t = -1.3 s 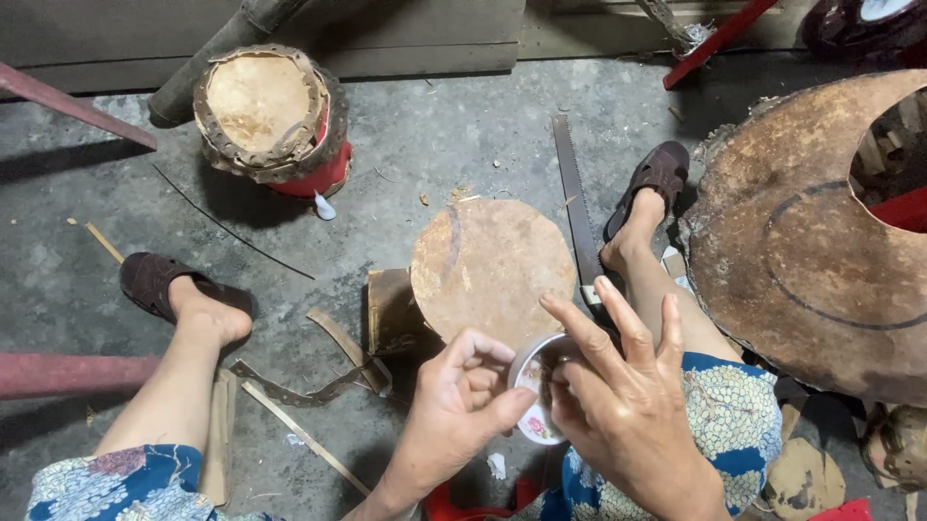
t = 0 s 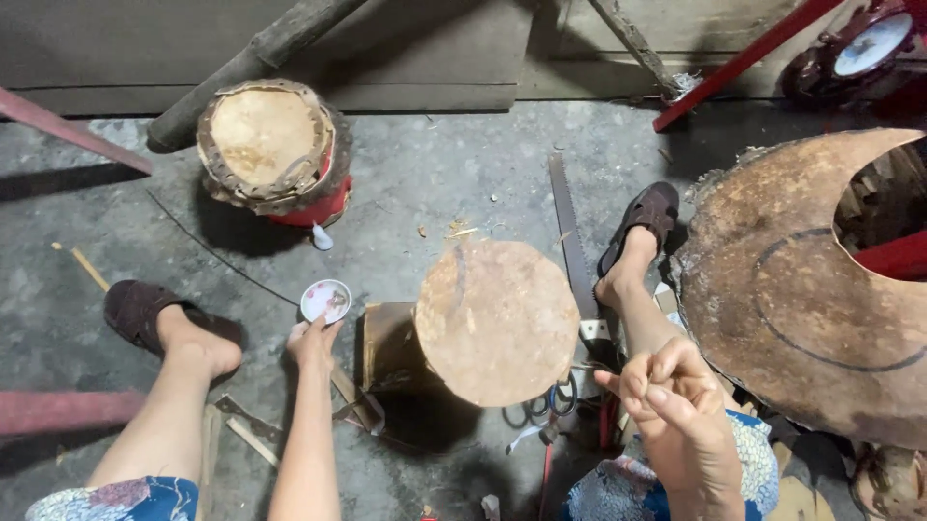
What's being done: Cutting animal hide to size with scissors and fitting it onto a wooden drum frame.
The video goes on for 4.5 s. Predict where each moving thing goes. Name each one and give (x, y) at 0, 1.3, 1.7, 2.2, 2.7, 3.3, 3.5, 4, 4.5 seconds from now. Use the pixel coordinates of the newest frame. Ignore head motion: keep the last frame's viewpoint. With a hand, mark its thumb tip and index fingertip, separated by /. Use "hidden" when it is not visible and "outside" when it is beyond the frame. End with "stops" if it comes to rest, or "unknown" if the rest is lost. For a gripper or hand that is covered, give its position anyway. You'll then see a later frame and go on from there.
small metal nail: (582, 368) hidden hidden hidden (579, 375) (572, 354) (567, 353) (556, 346) (547, 346)
left hand: (320, 316)/(315, 317) (421, 288)/(425, 263) (417, 284)/(426, 262) (419, 282)/(422, 261) (542, 358)/(553, 344) (541, 367)/(553, 343) (539, 368)/(553, 344) (540, 368)/(554, 346) (550, 356)/(551, 346)
right hand: (651, 387)/(666, 381) (593, 367)/(583, 367) (595, 370)/(588, 373) (598, 380)/(585, 378) (592, 366)/(591, 367) (573, 358)/(582, 355) (567, 358)/(571, 357) (564, 354)/(564, 354) (563, 359)/(560, 354)

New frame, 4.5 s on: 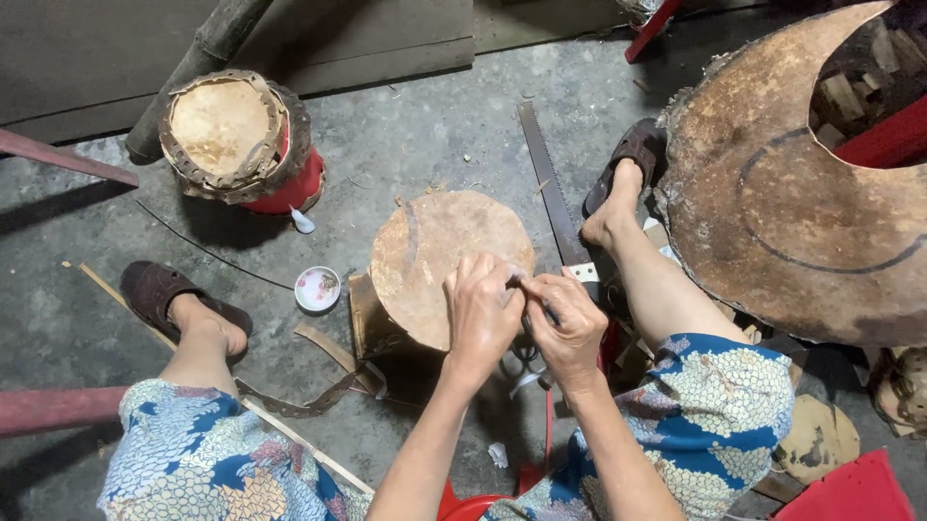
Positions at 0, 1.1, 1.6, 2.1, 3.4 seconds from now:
left hand: (522, 291)/(521, 282) (519, 283)/(519, 292) (528, 288)/(529, 287) (532, 288)/(531, 285) (540, 283)/(535, 289)
right hand: (528, 289)/(522, 283) (739, 338)/(748, 313) (671, 368)/(670, 357) (640, 372)/(650, 365) (597, 398)/(599, 369)

